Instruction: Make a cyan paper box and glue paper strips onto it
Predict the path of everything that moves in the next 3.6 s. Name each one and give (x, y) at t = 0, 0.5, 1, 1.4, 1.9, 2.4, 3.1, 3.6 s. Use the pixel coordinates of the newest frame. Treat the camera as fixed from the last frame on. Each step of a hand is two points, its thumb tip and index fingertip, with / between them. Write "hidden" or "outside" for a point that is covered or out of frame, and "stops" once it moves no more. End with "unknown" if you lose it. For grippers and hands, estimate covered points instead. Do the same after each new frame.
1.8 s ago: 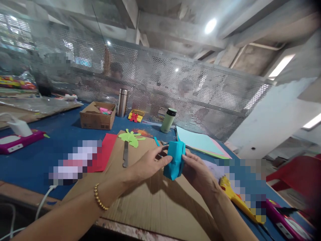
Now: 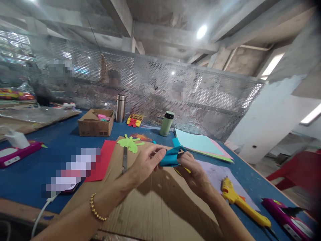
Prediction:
cyan paper box: (171, 155) (171, 157) (171, 159) (171, 160) (171, 161) (171, 160) (180, 180) (181, 166)
left hand: (168, 150)/(169, 152) (170, 155)/(169, 153) (169, 157)/(169, 155) (169, 156)/(169, 156) (169, 158)/(169, 155) (167, 155)/(166, 154) (175, 170)/(175, 170) (165, 157)/(169, 146)
right hand: (175, 165)/(166, 164) (172, 166)/(166, 167) (172, 169)/(164, 170) (171, 169)/(168, 175) (171, 169)/(166, 169) (176, 165)/(172, 159) (183, 167)/(176, 164) (191, 153)/(188, 156)

